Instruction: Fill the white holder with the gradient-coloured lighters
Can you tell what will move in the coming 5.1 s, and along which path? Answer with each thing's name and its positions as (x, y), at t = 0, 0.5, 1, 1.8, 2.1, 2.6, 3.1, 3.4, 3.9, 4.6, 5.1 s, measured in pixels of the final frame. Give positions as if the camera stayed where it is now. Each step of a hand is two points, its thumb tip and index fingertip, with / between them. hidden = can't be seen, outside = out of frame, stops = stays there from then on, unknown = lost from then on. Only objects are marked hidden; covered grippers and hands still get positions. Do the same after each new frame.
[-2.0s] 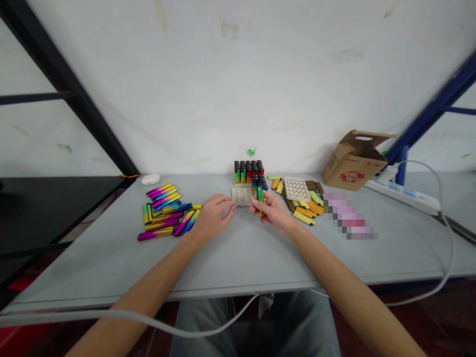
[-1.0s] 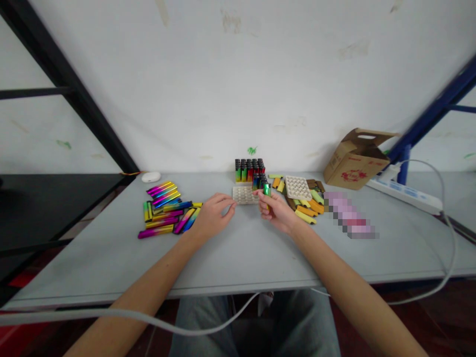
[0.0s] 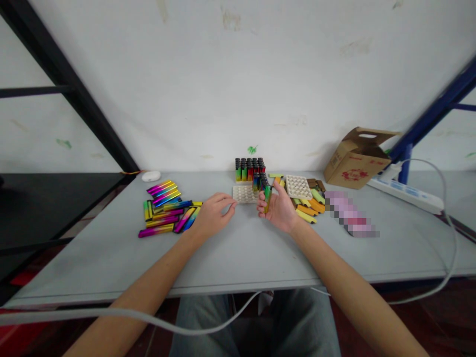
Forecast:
green-yellow gradient lighter: (267, 197) (270, 197) (268, 198) (267, 199) (266, 198) (266, 198) (265, 198) (265, 198) (257, 200) (242, 205) (245, 185)
left hand: (234, 205)/(237, 206) (235, 205)/(238, 207) (235, 205)/(237, 207) (234, 205)/(237, 208) (234, 205)/(237, 208) (234, 205)/(237, 208) (235, 206)/(237, 208) (234, 205)/(237, 208) (236, 206)/(239, 207) (243, 211)/(243, 209) (247, 186)/(245, 186)
right hand: (273, 180)/(265, 198) (272, 185)/(271, 201) (267, 187)/(268, 202) (265, 187)/(266, 204) (263, 193)/(264, 204) (262, 193)/(263, 205) (262, 193)/(263, 205) (262, 190)/(262, 204) (256, 193)/(253, 194) (244, 208)/(246, 203) (253, 215)/(250, 212)

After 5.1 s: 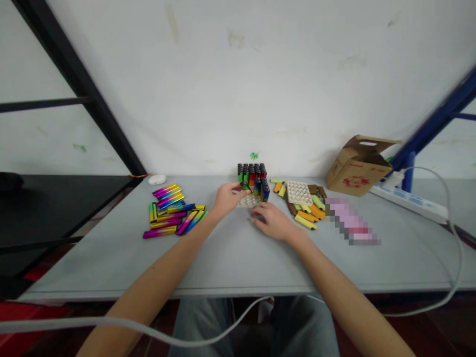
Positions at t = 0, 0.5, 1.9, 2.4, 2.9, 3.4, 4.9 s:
green-yellow gradient lighter: (245, 189) (255, 190) stops
green-yellow gradient lighter: (202, 218) (202, 218) (205, 222) (241, 210) (251, 212) (268, 202) (261, 205)
left hand: (248, 191)/(247, 190) (256, 194)/(253, 195) (215, 218)/(215, 209) (243, 206)/(240, 194) (238, 201)/(239, 195) (241, 206)/(243, 210) (242, 208)/(238, 218)
right hand: (253, 220)/(251, 217) (253, 227)/(251, 216) (254, 222)/(252, 216) (241, 224)/(239, 212) (246, 212)/(246, 217) (263, 201)/(256, 197) (269, 190)/(254, 200)

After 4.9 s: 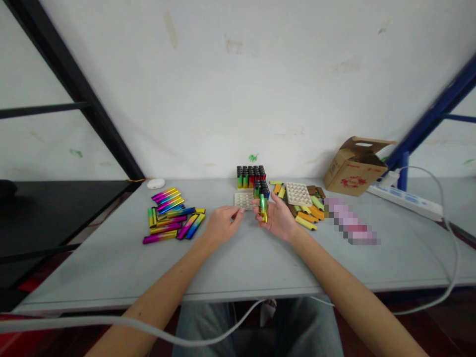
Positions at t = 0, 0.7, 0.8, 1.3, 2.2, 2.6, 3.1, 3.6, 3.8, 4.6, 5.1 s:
green-yellow gradient lighter: (263, 207) (268, 202) (267, 202) (269, 202) (269, 205) (269, 206) (267, 207) (267, 207) (267, 207) (265, 207) (253, 209)
left hand: (243, 210)/(239, 220) (242, 209)/(237, 222) (241, 210)/(237, 221) (241, 211)/(237, 221) (246, 216)/(241, 227) (246, 216)/(242, 227) (246, 216)/(242, 227) (245, 216)/(242, 227) (246, 217)/(242, 227) (245, 216)/(241, 226) (253, 222)/(250, 218)
right hand: (270, 192)/(255, 202) (259, 204)/(261, 211) (258, 206)/(259, 211) (260, 200)/(265, 213) (270, 192)/(274, 214) (268, 198)/(272, 213) (265, 198)/(268, 211) (264, 198)/(268, 212) (265, 197)/(268, 212) (268, 197)/(263, 209) (253, 208)/(251, 206)

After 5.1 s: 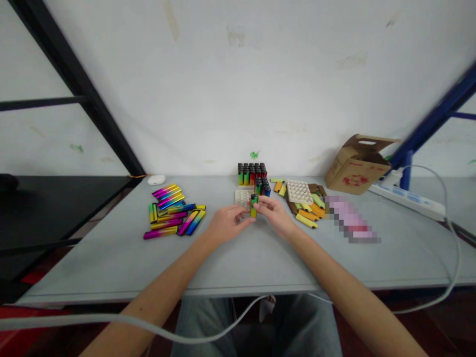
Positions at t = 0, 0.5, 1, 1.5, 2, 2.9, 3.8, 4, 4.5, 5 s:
green-yellow gradient lighter: (254, 206) (248, 204) (239, 197) (256, 191) stops
green-yellow gradient lighter: (198, 207) (198, 207) (198, 207) (198, 207) (198, 207) hidden hidden hidden (228, 208) (234, 211)
left hand: (253, 219)/(250, 215) (246, 211)/(245, 211) (240, 202)/(237, 203) (254, 196)/(253, 198) (256, 197)/(253, 200) (228, 200)/(227, 198) (217, 207)/(222, 199) (218, 208)/(228, 199) (232, 213)/(233, 205) (234, 214)/(228, 197)
right hand: (253, 206)/(252, 203) (253, 204)/(247, 202) (250, 224)/(248, 218) (249, 228)/(247, 218) (248, 232)/(246, 217) (249, 228)/(247, 217) stops

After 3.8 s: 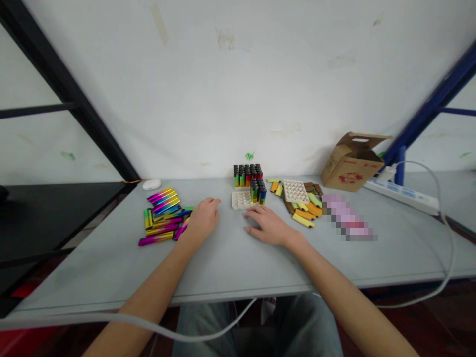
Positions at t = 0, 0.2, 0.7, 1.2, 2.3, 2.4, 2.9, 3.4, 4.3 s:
green-yellow gradient lighter: hidden hidden (225, 210) (231, 213) (252, 203) (258, 203) (264, 202) (266, 203) (269, 201)
left hand: (214, 210)/(219, 202) (215, 211)/(224, 202) (228, 215)/(230, 207) (231, 216)/(224, 200) (229, 204)/(228, 211) stops
right hand: (247, 229)/(244, 219) (247, 229)/(245, 219) (247, 229)/(244, 219) (247, 229)/(244, 218) (251, 207)/(248, 208) (251, 205)/(252, 210) (266, 188)/(266, 209) (269, 193)/(266, 206) (273, 191)/(272, 204)

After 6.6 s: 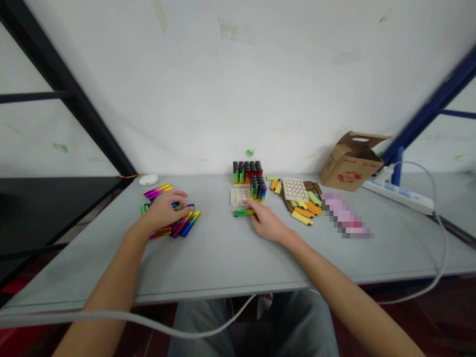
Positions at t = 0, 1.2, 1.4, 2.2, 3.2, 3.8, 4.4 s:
green-yellow gradient lighter: (243, 212) (228, 212) (228, 212) (221, 213) (221, 213) hidden hidden
blue-yellow gradient lighter: (190, 223) (208, 212) (211, 207) (211, 204) (206, 209) stops
blue-yellow gradient lighter: (185, 207) hidden hidden hidden (185, 206) (231, 206) (242, 210)
left hand: (193, 208)/(185, 212) (212, 206)/(214, 208) (211, 204)/(215, 205) (202, 199)/(209, 194) (188, 209)/(190, 204) (231, 202)/(225, 197) (245, 208)/(235, 195)
right hand: (254, 217)/(242, 204) (242, 227)/(232, 212) (240, 228)/(232, 214) (237, 235)/(231, 213) (236, 235)/(230, 216) (239, 215)/(234, 216) (236, 216)/(240, 214)

